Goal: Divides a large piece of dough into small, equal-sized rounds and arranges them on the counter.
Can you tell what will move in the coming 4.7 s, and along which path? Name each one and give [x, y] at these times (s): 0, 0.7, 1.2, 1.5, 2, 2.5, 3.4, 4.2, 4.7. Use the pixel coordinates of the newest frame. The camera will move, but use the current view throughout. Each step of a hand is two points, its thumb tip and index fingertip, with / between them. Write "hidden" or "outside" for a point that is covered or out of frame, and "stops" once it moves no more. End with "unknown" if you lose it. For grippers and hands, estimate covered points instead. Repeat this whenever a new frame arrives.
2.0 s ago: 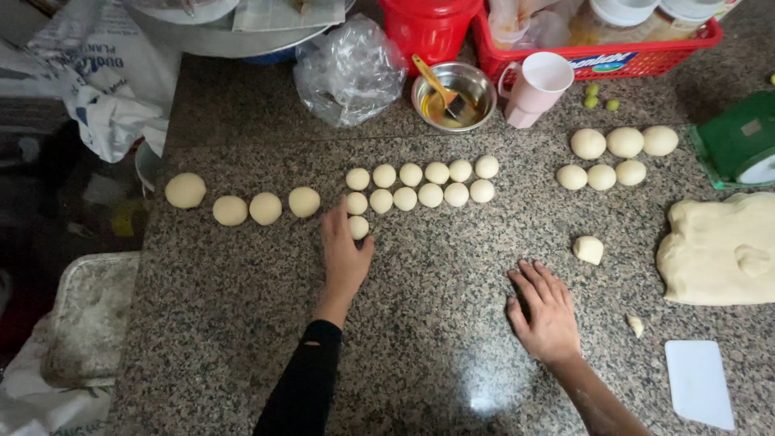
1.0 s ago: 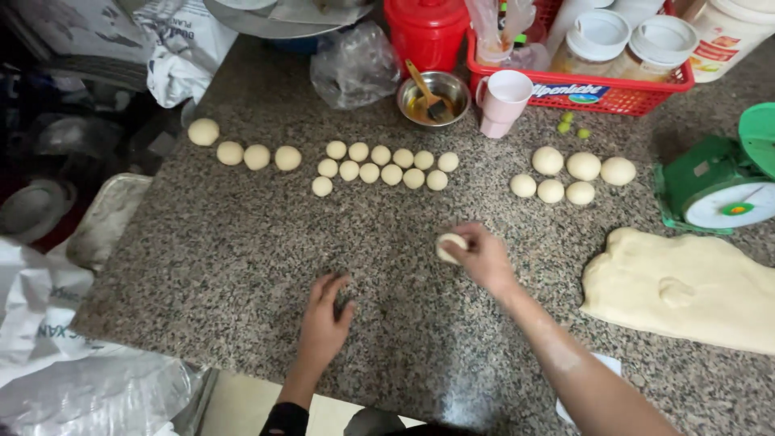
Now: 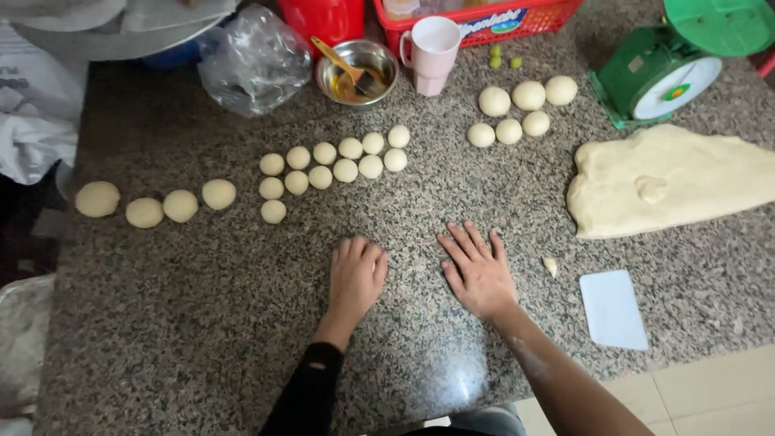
left hand: [384, 256]/[376, 258] [394, 301]/[385, 302] [380, 300]/[369, 303] [376, 263]/[371, 277] [373, 278]/[369, 289] [374, 294]/[367, 303] [367, 295]/[360, 299] [358, 265]/[353, 273] [367, 288]/[361, 299]

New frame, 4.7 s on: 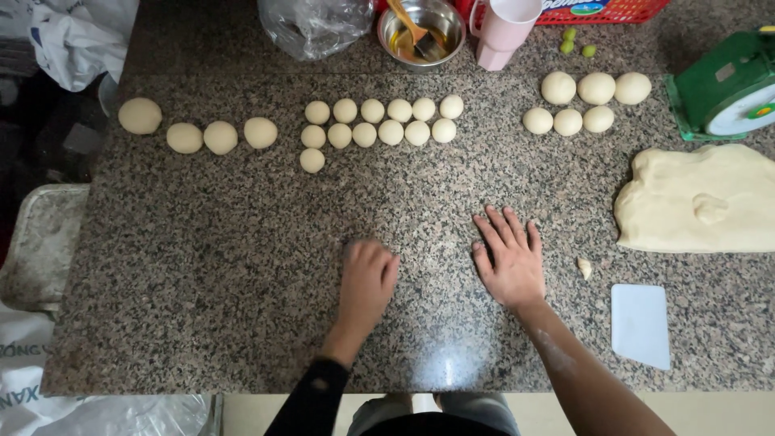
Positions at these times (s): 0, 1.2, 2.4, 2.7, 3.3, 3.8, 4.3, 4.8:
small round dough ball: hidden hidden [353, 270] [349, 290] [345, 301] [341, 255] [343, 161] [339, 155]
left hand: [393, 259]/[384, 269] [378, 238]/[373, 247] [373, 261]/[366, 262] [370, 281]/[359, 273] [363, 316]/[343, 268] [350, 266]/[343, 224] [349, 168]/[342, 130] [350, 164]/[336, 122]
right hand: [476, 245]/[478, 215] [476, 243]/[478, 214] [478, 243]/[481, 213] [479, 243]/[482, 213] [458, 223]/[464, 195] [442, 221]/[447, 192] [437, 216]/[445, 188] [435, 214]/[442, 187]

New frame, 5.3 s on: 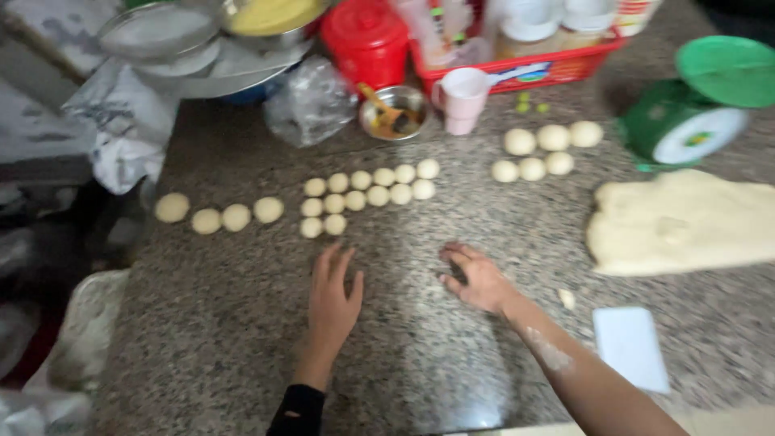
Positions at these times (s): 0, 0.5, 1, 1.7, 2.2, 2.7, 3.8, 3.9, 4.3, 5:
white plastic dough scraper: [631, 348] [581, 325] [618, 306] [772, 214] [759, 222] [763, 229] hidden hidden hidden hidden
long dough strip: hidden hidden hidden hidden hidden hidden [745, 251] [745, 251] [767, 257] [749, 264]
left hand: [360, 273]/[351, 251] [628, 343]/[568, 296] [661, 309]/[643, 292] outside outside outside [736, 246]/[744, 234] [736, 249]/[746, 236] [737, 252]/[747, 236] [678, 238]/[692, 239]
right hand: [443, 277]/[443, 249] [690, 337]/[681, 316] [766, 312]/[755, 295] [754, 235]/outside [757, 237]/[774, 222] [764, 239]/outside [734, 249]/[751, 245] [735, 250]/[752, 243] [735, 259]/[756, 247] [694, 253]/[708, 256]

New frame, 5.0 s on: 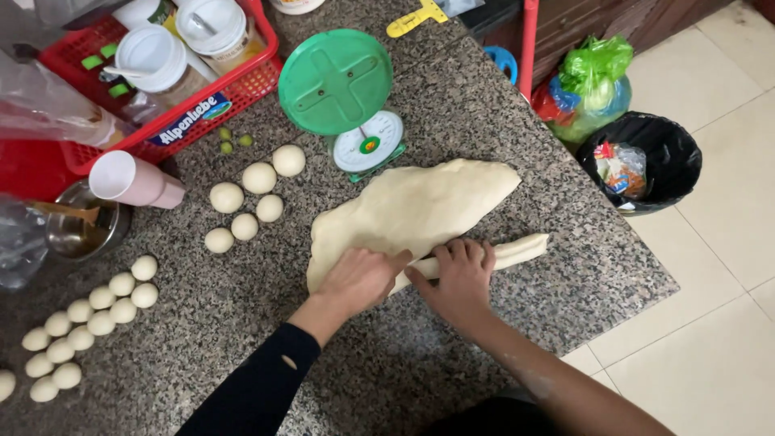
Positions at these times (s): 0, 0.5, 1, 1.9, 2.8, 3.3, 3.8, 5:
white plastic dough scraper: hidden hidden [397, 243] [366, 277] [266, 340] [266, 340] [266, 340] [294, 287]
long dough strip: [466, 262] [468, 270] [433, 288] [441, 279] [432, 283] [435, 290] [466, 278] [448, 287]
left hand: [376, 273]/[400, 261] [405, 283]/[415, 269] [400, 252]/[401, 224] [355, 289]/[360, 283] [392, 333]/[364, 292] [379, 352]/[351, 333] [389, 342]/[357, 331] [287, 273]/[273, 270]
right hand: [407, 274]/[436, 259] [414, 283]/[434, 261] [407, 307]/[423, 267] [367, 321]/[379, 287] [470, 290]/[454, 248] [505, 260]/[507, 247] [401, 341]/[387, 314] [365, 101]/[364, 67]

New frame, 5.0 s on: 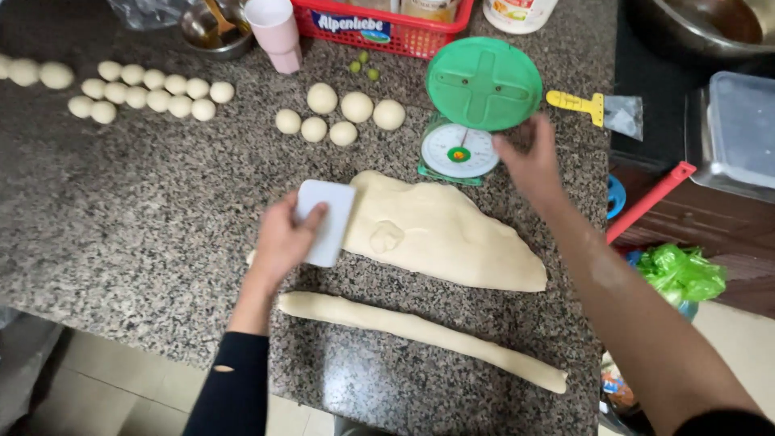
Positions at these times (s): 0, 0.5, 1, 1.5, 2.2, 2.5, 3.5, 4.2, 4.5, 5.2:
white plastic dough scraper: [323, 222] [370, 233] [370, 235] [367, 235] [350, 277] [291, 304] [284, 303] [306, 300] [311, 298] [310, 282]
long dough strip: [421, 329] [421, 329] [421, 329] [421, 329] [421, 329] [421, 329] [424, 334] [434, 331] [437, 332] [441, 347]
small cut dough chunk: hidden hidden hidden hidden hidden hidden hidden [291, 304] [291, 304] [405, 186]
left hand: [325, 208]/[318, 196] [365, 218]/[368, 218] [366, 220]/[367, 220] [362, 222]/[364, 220] [342, 258]/[345, 255] [289, 288]/[280, 274] [285, 327]/[278, 298] [315, 329]/[307, 299] [311, 327]/[308, 293] [318, 292]/[300, 262]
right hand: [494, 142]/[517, 117] [475, 106]/[470, 95] [468, 104]/[465, 95] [471, 104]/[468, 94] [480, 228]/[496, 198] [445, 247]/[449, 223] [321, 329]/[318, 300] [330, 316]/[322, 297] [327, 323]/[323, 297] [399, 202]/[407, 157]

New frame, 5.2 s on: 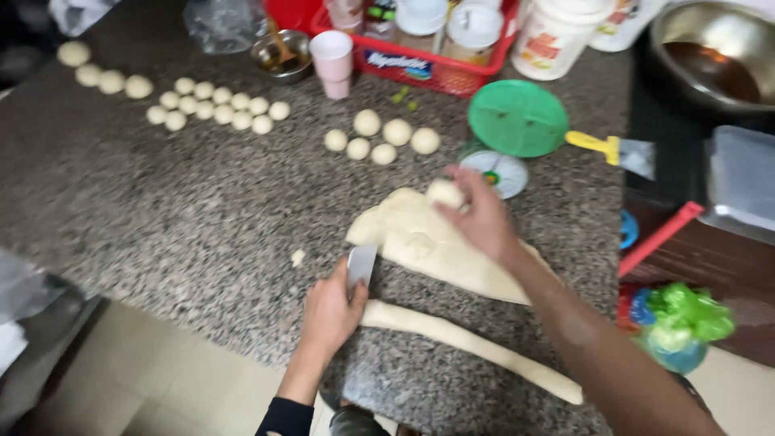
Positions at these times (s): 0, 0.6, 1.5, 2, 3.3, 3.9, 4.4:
white plastic dough scraper: [361, 266] [407, 241] [336, 267] [293, 303] [385, 270] [341, 294] [411, 247]
long dough strip: [472, 344] [472, 344] [472, 344] [472, 344] [468, 328] [402, 320] [402, 320]
small cut dough chunk: [444, 194] [532, 139] [502, 137] [258, 193] stops
small cut dough chunk: hidden hidden hidden hidden [355, 287] [374, 283] [530, 145]
left hand: [361, 280]/[346, 254] [407, 254]/[396, 229] [340, 274]/[324, 250] [295, 314]/[274, 291] [379, 299]/[376, 275] [338, 315]/[332, 279] [406, 263]/[398, 231]
right hand: [437, 208]/[447, 171] [528, 148]/[550, 116] [489, 146]/[510, 127] [274, 197]/[274, 140] [385, 320]/[382, 290] [370, 296]/[370, 272] [521, 155]/[542, 116]

